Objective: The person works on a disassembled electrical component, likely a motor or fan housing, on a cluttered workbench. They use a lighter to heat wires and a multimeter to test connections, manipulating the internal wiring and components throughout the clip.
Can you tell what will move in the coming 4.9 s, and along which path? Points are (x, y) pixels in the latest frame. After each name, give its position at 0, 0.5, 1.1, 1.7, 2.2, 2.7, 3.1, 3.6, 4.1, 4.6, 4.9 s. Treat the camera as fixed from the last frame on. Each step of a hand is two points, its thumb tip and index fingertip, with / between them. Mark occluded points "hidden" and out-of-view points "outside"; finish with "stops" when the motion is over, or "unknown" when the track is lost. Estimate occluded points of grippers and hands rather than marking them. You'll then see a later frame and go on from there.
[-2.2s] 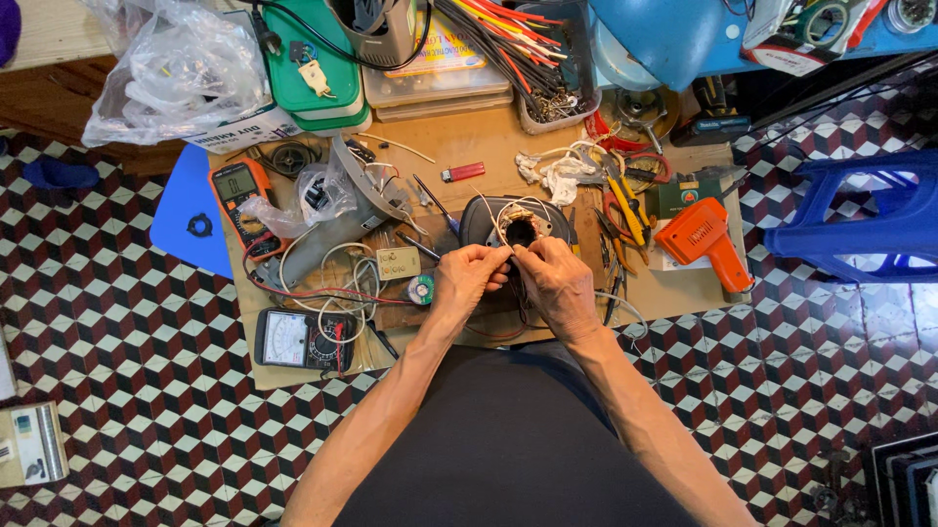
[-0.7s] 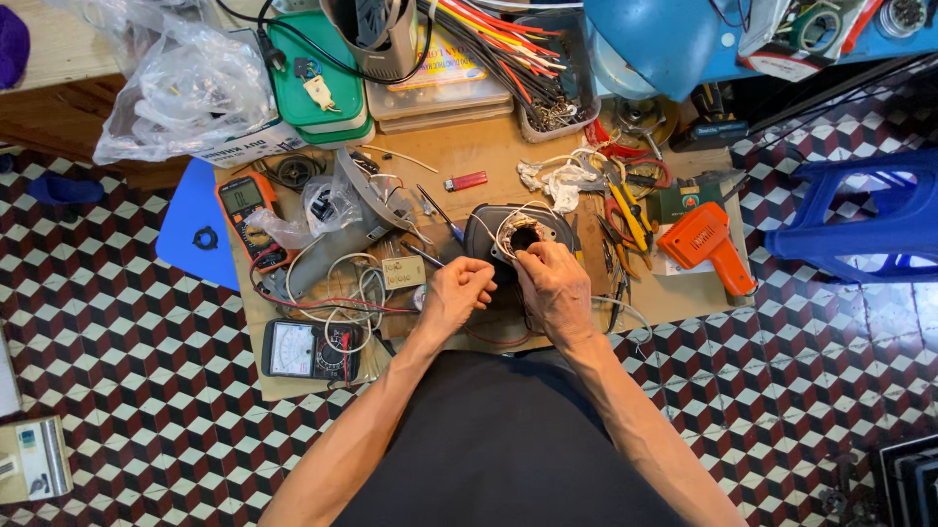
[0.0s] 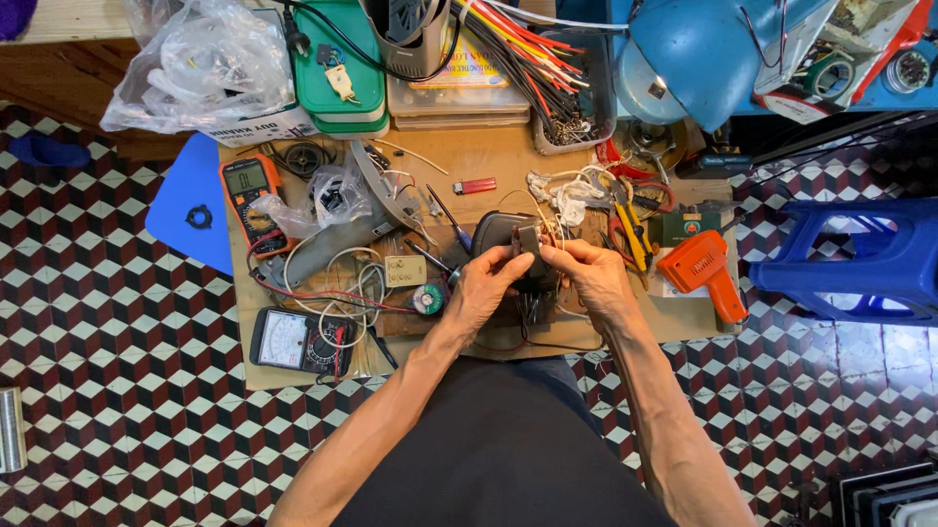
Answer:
copper-wound motor stator with wires: (533, 246) (526, 253) (524, 255) (524, 254) (532, 253) (525, 242) (518, 233) (491, 229) (497, 242) (496, 255) (500, 256)
left hand: (525, 259)/(525, 257) (517, 263)/(523, 263) (517, 262)/(523, 264) (517, 262)/(524, 265) (522, 255)/(535, 255) (500, 270)/(501, 257) (510, 255)/(499, 248) (481, 237)/(469, 241) (479, 240)/(473, 234) (489, 243)/(482, 237) (490, 246)/(484, 239)
right hand: (547, 252)/(542, 257) (558, 246)/(541, 252) (548, 253)/(540, 250) (547, 250)/(542, 255) (547, 252)/(548, 254) (534, 258)/(532, 249) (561, 220)/(565, 213) (519, 217)/(514, 229) (524, 269)/(518, 256) (517, 294)/(517, 262) (511, 251)/(503, 223)

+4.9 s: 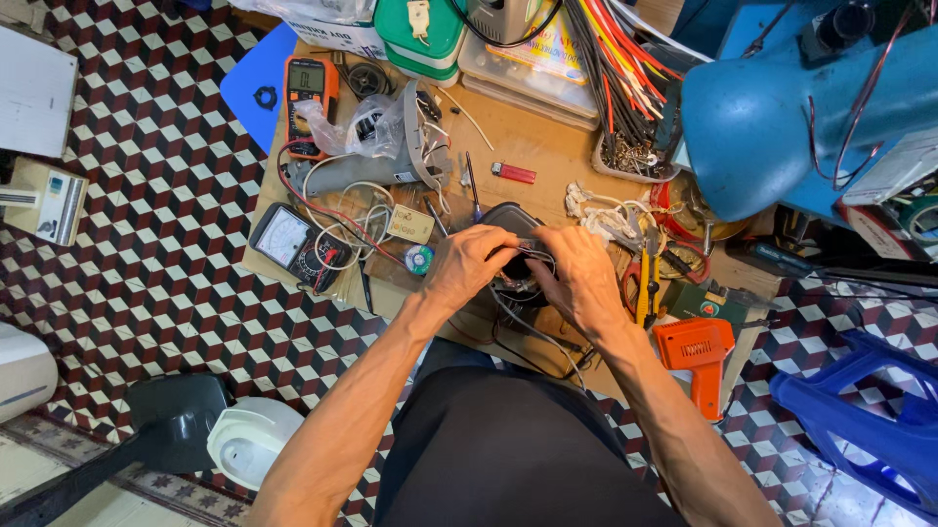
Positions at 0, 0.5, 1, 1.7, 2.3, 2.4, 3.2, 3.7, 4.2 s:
right hand: (532, 266)/(536, 235) (539, 277)/(538, 263) (541, 270)/(542, 257) (536, 268)/(538, 254) stops

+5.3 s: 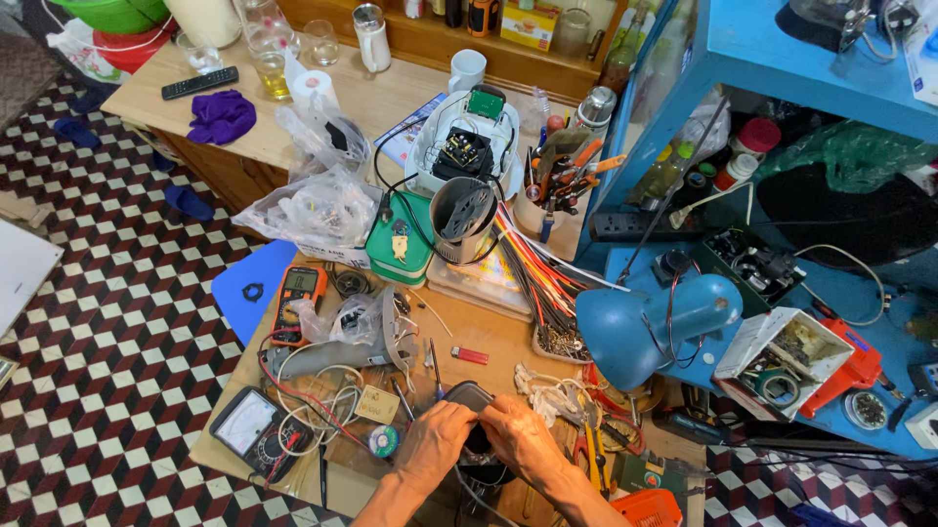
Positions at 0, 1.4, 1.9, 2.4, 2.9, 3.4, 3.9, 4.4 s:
copper-wound motor stator with wires: (478, 439) hidden hidden hidden hidden hidden (489, 462) (489, 462)
thin pale stick tool: hidden hidden hidden hidden hidden (606, 225) (523, 236) (456, 423)
left hand: (465, 426)/(469, 419) (507, 377)/(511, 357) (516, 384)/(521, 367) (522, 408)/(528, 393) (499, 395)/(505, 379) (500, 404)/(505, 387) (475, 337)/(496, 352) (470, 422)/(488, 425)
right hand: (486, 427)/(482, 421) (632, 211)/(636, 198) (625, 217)/(615, 223) (600, 216)/(616, 218) (618, 208)/(625, 215) (627, 201)/(625, 204) (545, 267)/(550, 267) (535, 467)/(530, 443)

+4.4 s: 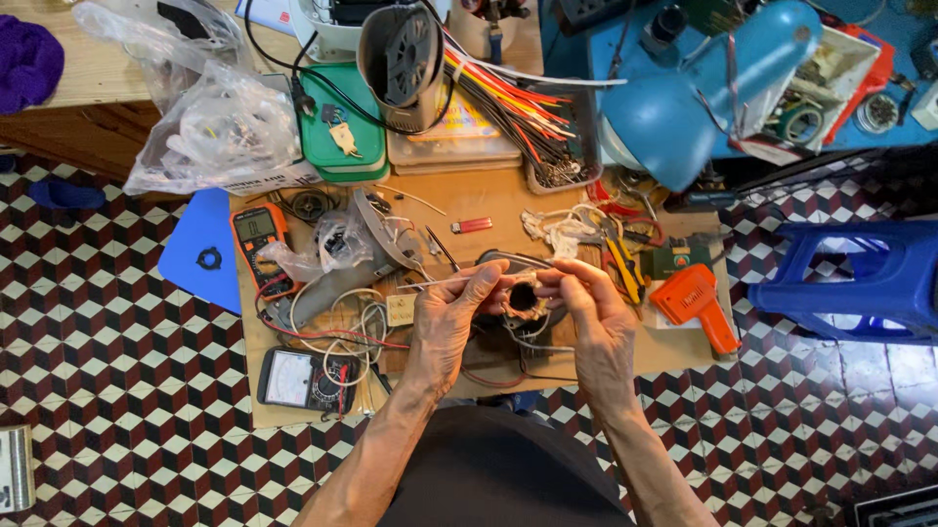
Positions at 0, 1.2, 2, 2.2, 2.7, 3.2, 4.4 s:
copper-wound motor stator with wires: (522, 299) (521, 300) (512, 303) (515, 302) (504, 277) stops
thin pale stick tool: (476, 278) (540, 347) (525, 332) (529, 341) (557, 316) (524, 294) (515, 281)
left hand: (491, 271)/(507, 266) (510, 296)/(498, 270) (509, 329)/(499, 286) (517, 325)/(504, 281) (512, 298)/(489, 264) stops
right hand: (572, 283)/(557, 263) (553, 379)/(542, 376) (537, 363)/(528, 365) (541, 372)/(531, 372) (565, 342)/(560, 330) (534, 305)/(528, 302) (529, 288)/(524, 286)

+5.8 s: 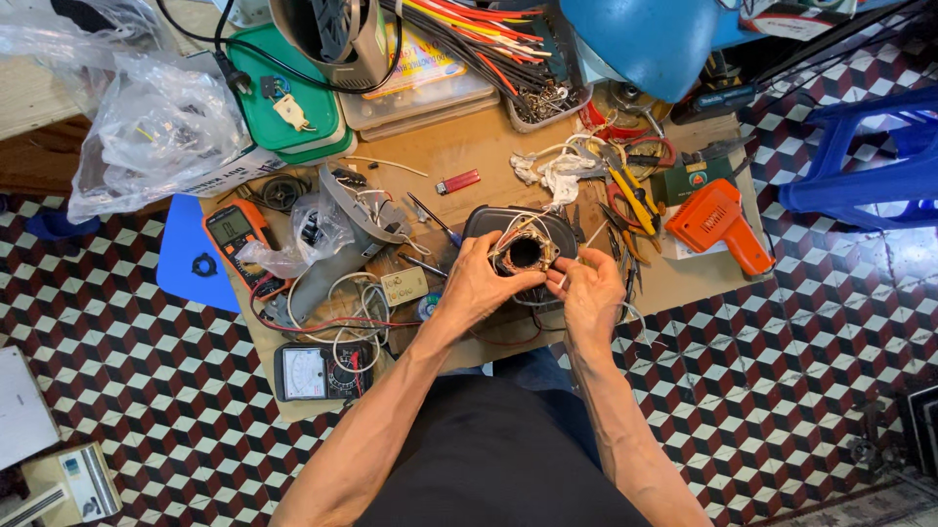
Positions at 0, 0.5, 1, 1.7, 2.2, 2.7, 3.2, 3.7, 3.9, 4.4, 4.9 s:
thin pale stick tool: (591, 240) (566, 221) (552, 221) (522, 203) (508, 209) (507, 198) (515, 193) (517, 196) (520, 198) (531, 198) (537, 195)
left hand: (538, 278)/(499, 231) (503, 250)/(503, 238) (523, 265)/(504, 244) (505, 275)/(502, 263) (500, 277)/(498, 268) (502, 284)/(496, 273) (509, 295)/(503, 281) (513, 296)/(506, 284) (512, 296)/(506, 282) (504, 288)/(503, 277) (502, 278)/(494, 269)
right hand: (573, 260)/(578, 248) (557, 241)/(560, 230) (554, 237)/(552, 225) (532, 237)/(532, 219) (525, 244)/(520, 228) (524, 237)/(517, 223) (527, 234)/(522, 219) (529, 236)/(522, 219) (529, 237)/(524, 223) (535, 239)/(533, 224) (539, 239)/(543, 223)

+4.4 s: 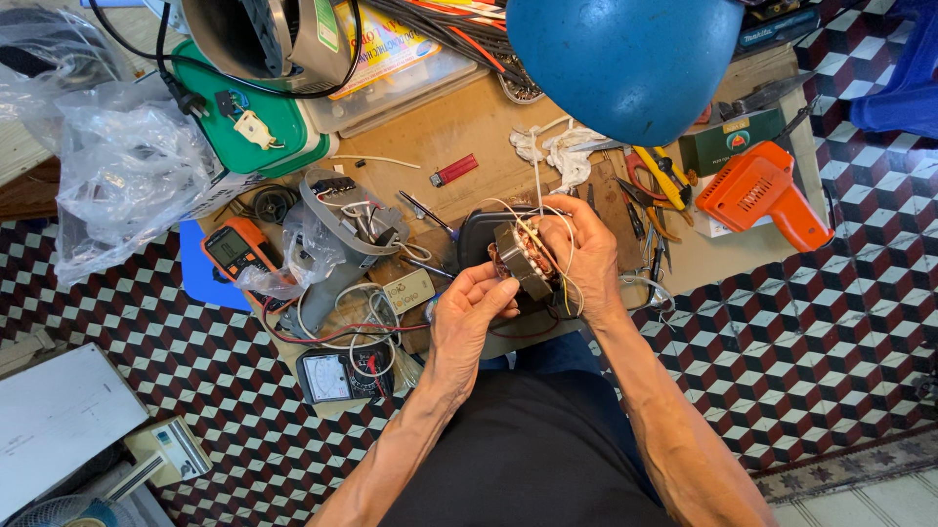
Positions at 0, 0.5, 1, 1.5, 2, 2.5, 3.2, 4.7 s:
copper-wound motor stator with wires: (525, 258) (521, 253) (525, 251) (514, 239) (513, 234) (519, 219) (492, 211) (546, 203)
thin pale stick tool: (536, 173) (543, 170) (564, 200) (568, 212) (572, 210) (626, 210) (519, 136) (588, 114)
left hand: (510, 286)/(510, 268) (507, 274)/(501, 257) (487, 248)/(475, 238) (478, 228)/(486, 221) (500, 234)/(485, 218) (487, 215)/(488, 204) (479, 213)/(461, 199) (514, 185)/(520, 178)
right hand: (544, 222)/(542, 201) (548, 223)/(552, 202) (561, 238)/(562, 222) (561, 239)/(564, 223) (566, 239)/(569, 219) (626, 266)/(609, 257) (544, 175)/(531, 171) (544, 253)/(572, 163)

